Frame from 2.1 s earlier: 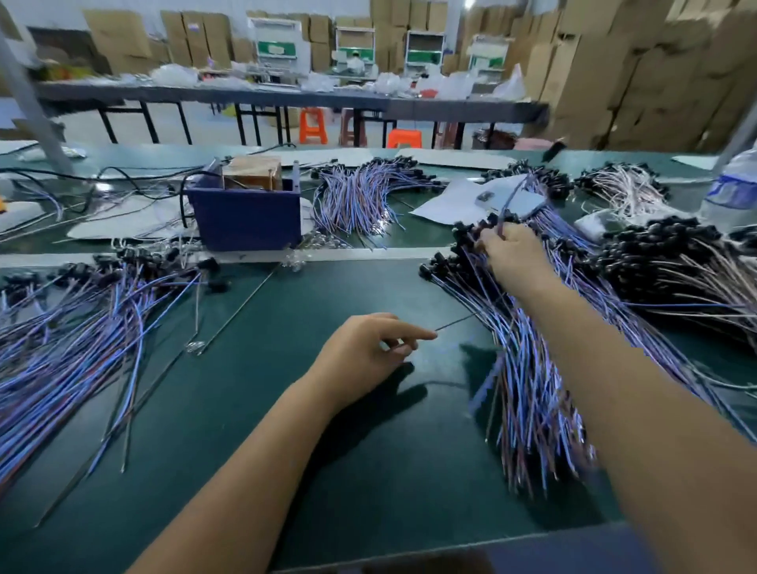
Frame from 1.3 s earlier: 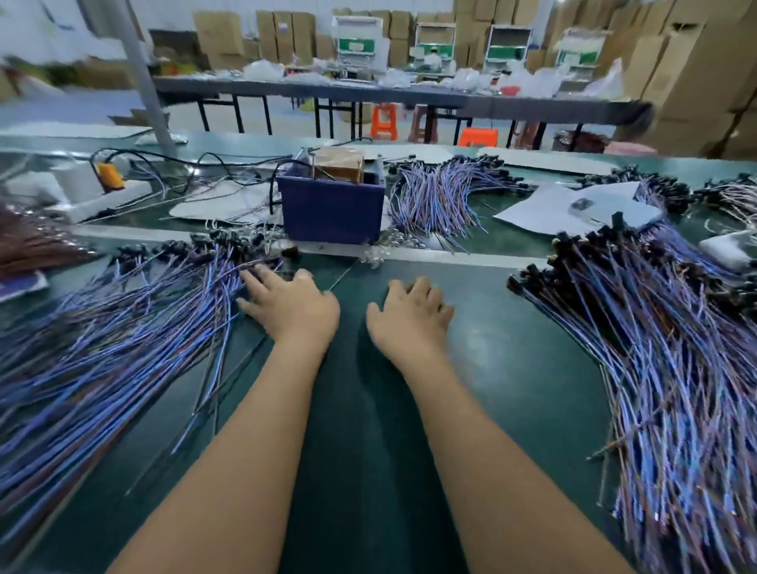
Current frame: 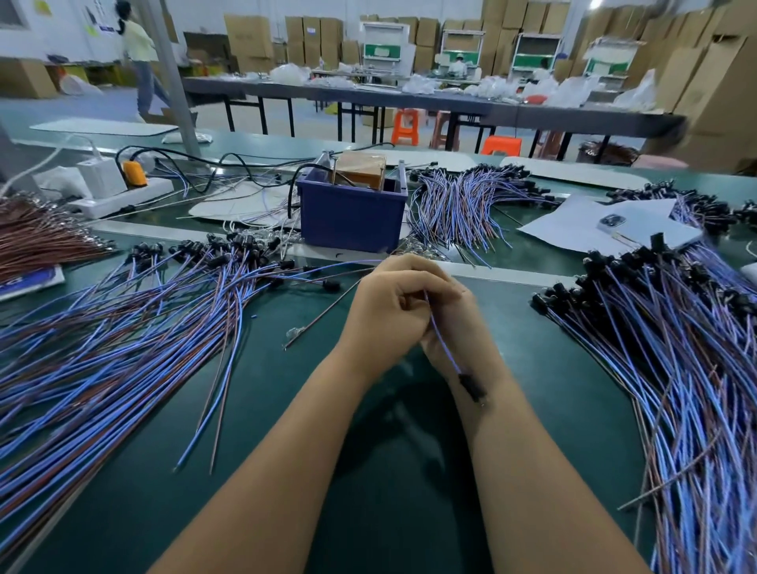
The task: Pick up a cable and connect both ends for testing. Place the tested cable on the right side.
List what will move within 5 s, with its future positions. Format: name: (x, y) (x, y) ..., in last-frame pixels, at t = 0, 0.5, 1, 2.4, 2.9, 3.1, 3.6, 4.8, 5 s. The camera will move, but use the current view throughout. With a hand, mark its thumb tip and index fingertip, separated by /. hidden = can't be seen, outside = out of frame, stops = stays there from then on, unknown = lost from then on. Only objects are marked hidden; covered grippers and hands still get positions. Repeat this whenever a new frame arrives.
blue and brown cable with black socket: (420, 290) (378, 273) (391, 292) (356, 299) (356, 302) (356, 302) (357, 303) (372, 305) (364, 300)
left hand: (408, 308)/(451, 293) (371, 262)/(389, 265) (392, 279)/(404, 283) (348, 269)/(362, 272) (352, 274)/(366, 277) (351, 275)/(366, 278) (352, 275)/(366, 276) (369, 267)/(376, 272) (357, 261)/(359, 265)
right hand: (410, 283)/(400, 268) (377, 285)/(376, 291) (397, 271)/(372, 287) (394, 281)/(384, 274) (387, 285)/(376, 278) (386, 284)/(374, 277) (387, 284)/(376, 277) (374, 296)/(370, 282) (347, 310)/(355, 261)

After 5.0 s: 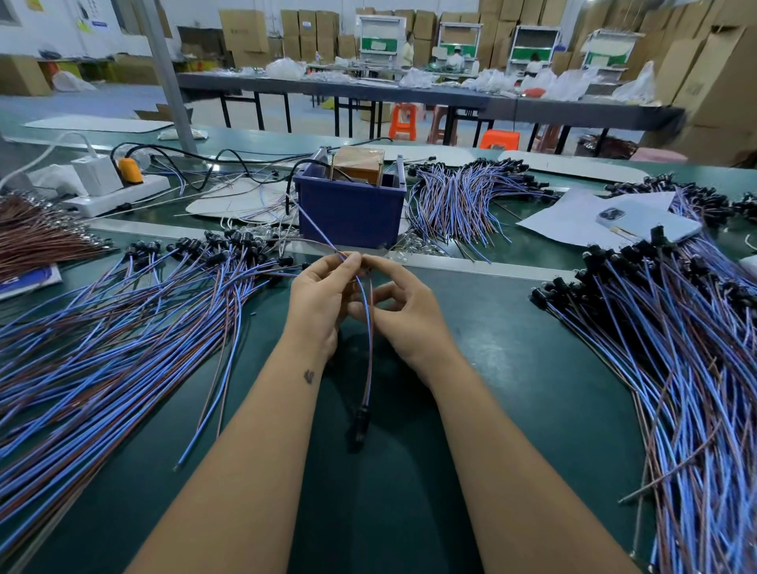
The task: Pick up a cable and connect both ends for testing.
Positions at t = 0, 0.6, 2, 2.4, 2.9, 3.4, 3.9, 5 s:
blue and brown cable with black socket: (363, 296) (415, 293) hidden hidden hidden hidden hidden hidden
blue and brown cable with black socket: hidden hidden hidden hidden (304, 255) (385, 304) (391, 284) (385, 299)
left hand: (356, 257)/(358, 261) (396, 308)/(393, 308) (325, 316)/(336, 298) (313, 298)/(310, 257) (364, 272)/(380, 262) (433, 356)/(444, 381) (427, 348)/(438, 369) (380, 284)/(385, 285)
right hand: (346, 307)/(355, 257) (445, 275)/(428, 276) (367, 306)/(373, 288) (376, 312)/(368, 308) (402, 281)/(377, 293) (422, 281)/(407, 286) (411, 293)/(404, 282) (382, 302)/(379, 307)

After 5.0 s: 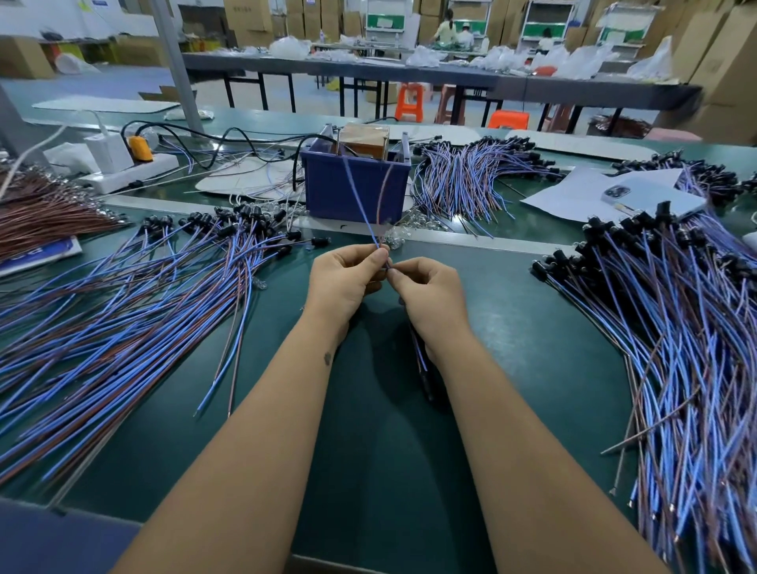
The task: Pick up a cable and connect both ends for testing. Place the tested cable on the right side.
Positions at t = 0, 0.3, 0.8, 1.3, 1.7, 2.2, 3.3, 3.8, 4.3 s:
blue and brown cable with black socket: (388, 266) (389, 274) (357, 282) (354, 280) (349, 279) (346, 277) (344, 280) (371, 275) (356, 279)
left hand: (384, 252)/(389, 253) (372, 246)/(377, 252) (348, 247)/(360, 252) (343, 248)/(355, 255) (338, 247)/(349, 254) (332, 247)/(340, 250) (328, 246)/(340, 248) (372, 249)/(389, 255) (360, 235)/(359, 237)
right hand: (385, 270)/(383, 274) (407, 258)/(405, 263) (425, 252)/(424, 251) (423, 255)/(425, 252) (424, 258)/(426, 256) (421, 254)/(419, 255) (408, 262)/(402, 260) (374, 276)/(375, 279) (364, 262)/(369, 230)

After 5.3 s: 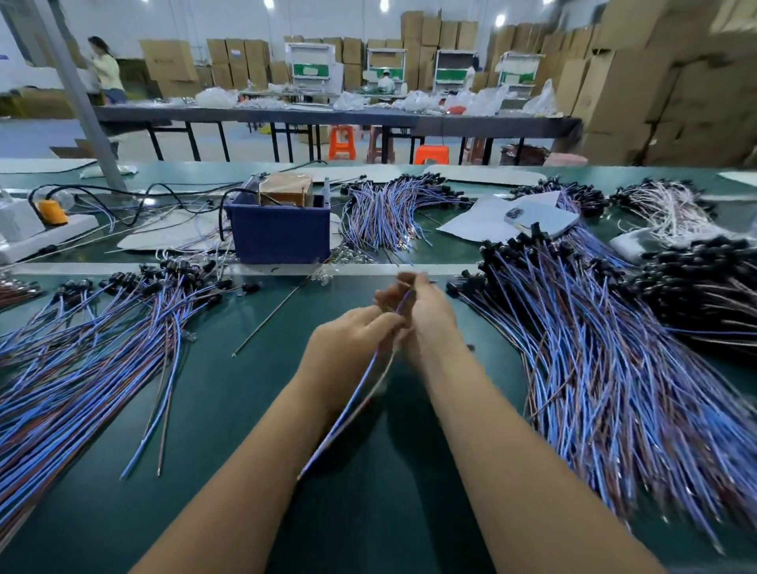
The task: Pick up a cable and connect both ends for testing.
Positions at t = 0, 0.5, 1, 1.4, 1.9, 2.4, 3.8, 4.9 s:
blue and brown cable with black socket: (393, 325) (566, 323) hidden hidden hidden hidden hidden hidden
blue and brown cable with black socket: hidden hidden hidden hidden (172, 315) (187, 309) (309, 310) (331, 306)
blue and brown cable with black socket: hidden hidden hidden hidden hidden (240, 315) (193, 336) (193, 336)
left hand: (392, 335)/(401, 324) (508, 379)/(540, 381) (313, 314)/(318, 307) (229, 322)/(212, 317) (202, 301)/(209, 293) (210, 282)/(215, 267) (298, 289)/(309, 287) (257, 280)/(263, 280)
right hand: (418, 274)/(398, 277) (575, 289)/(580, 285) (379, 300)/(389, 267) (322, 315)/(330, 301) (336, 299)/(342, 284) (307, 302)/(293, 307) (299, 305)/(297, 299) (332, 290)/(319, 281)

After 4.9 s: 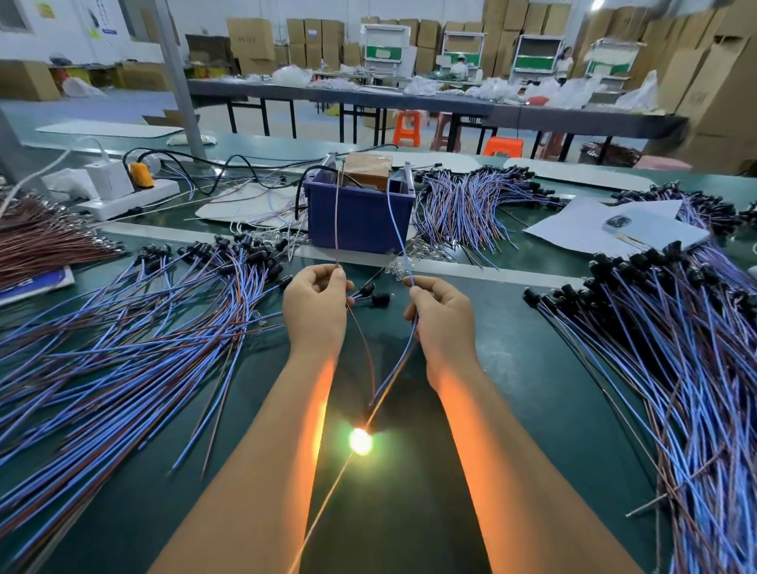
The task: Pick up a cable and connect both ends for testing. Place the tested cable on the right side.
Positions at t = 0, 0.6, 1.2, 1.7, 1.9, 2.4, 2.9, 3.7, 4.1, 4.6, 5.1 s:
blue and brown cable with black socket: (412, 308) (411, 310) (388, 309) (396, 282) (418, 308) (676, 339) hidden hidden hidden hidden hidden
blue and brown cable with black socket: hidden hidden hidden hidden hidden hidden hidden (306, 282) (347, 301) (381, 287) (380, 298)
left hand: (334, 268)/(342, 269) (341, 271)/(348, 272) (377, 276)/(381, 286) (371, 275)/(363, 279) (423, 313)/(415, 313) (622, 427)/(623, 387) (554, 392)/(564, 382) (357, 263)/(365, 258) (414, 336)/(432, 350) (332, 269)/(350, 291) (381, 290)/(383, 289)
right hand: (415, 290)/(401, 277) (412, 291)/(399, 282) (385, 294)/(369, 291) (412, 272)/(391, 271) (456, 281)/(436, 292) (666, 320)/(669, 338) (583, 332)/(562, 305) (389, 302)/(369, 301) (397, 301)/(393, 305) (388, 298)/(383, 285) (374, 313)/(369, 301)

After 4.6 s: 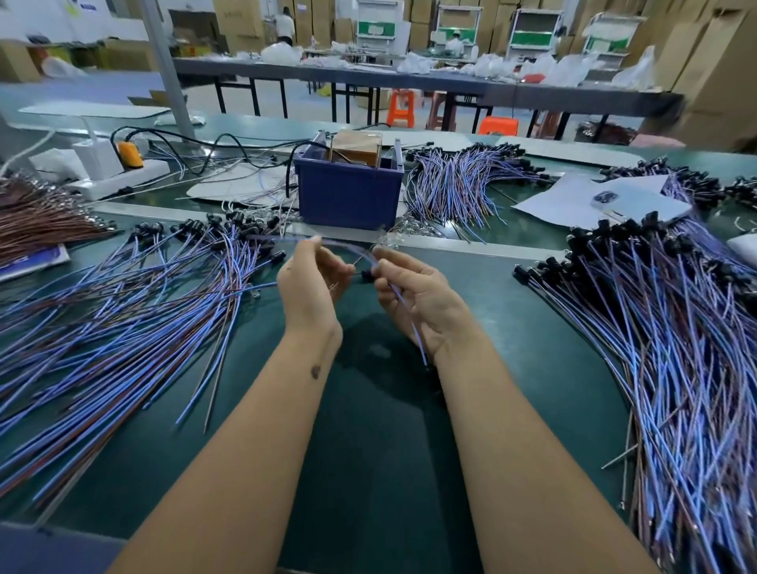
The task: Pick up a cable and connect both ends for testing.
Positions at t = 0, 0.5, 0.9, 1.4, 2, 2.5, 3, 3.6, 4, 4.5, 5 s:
blue and brown cable with black socket: (369, 257) (368, 269) (335, 284) (328, 283) (326, 282) (320, 280) stops
left hand: (321, 240)/(338, 259) (370, 261)/(372, 260) (325, 256)/(342, 250) (318, 250)/(334, 243) (312, 243)/(315, 223) (304, 241)/(302, 223) (305, 239)/(302, 220) stops
right hand: (376, 268)/(370, 255) (363, 283)/(359, 272) (384, 274)/(376, 251) (379, 255)/(372, 246) (383, 259)/(376, 251) (379, 261)/(372, 254) (387, 259)/(380, 249) (390, 260)/(383, 250) (395, 265)/(388, 254) stops

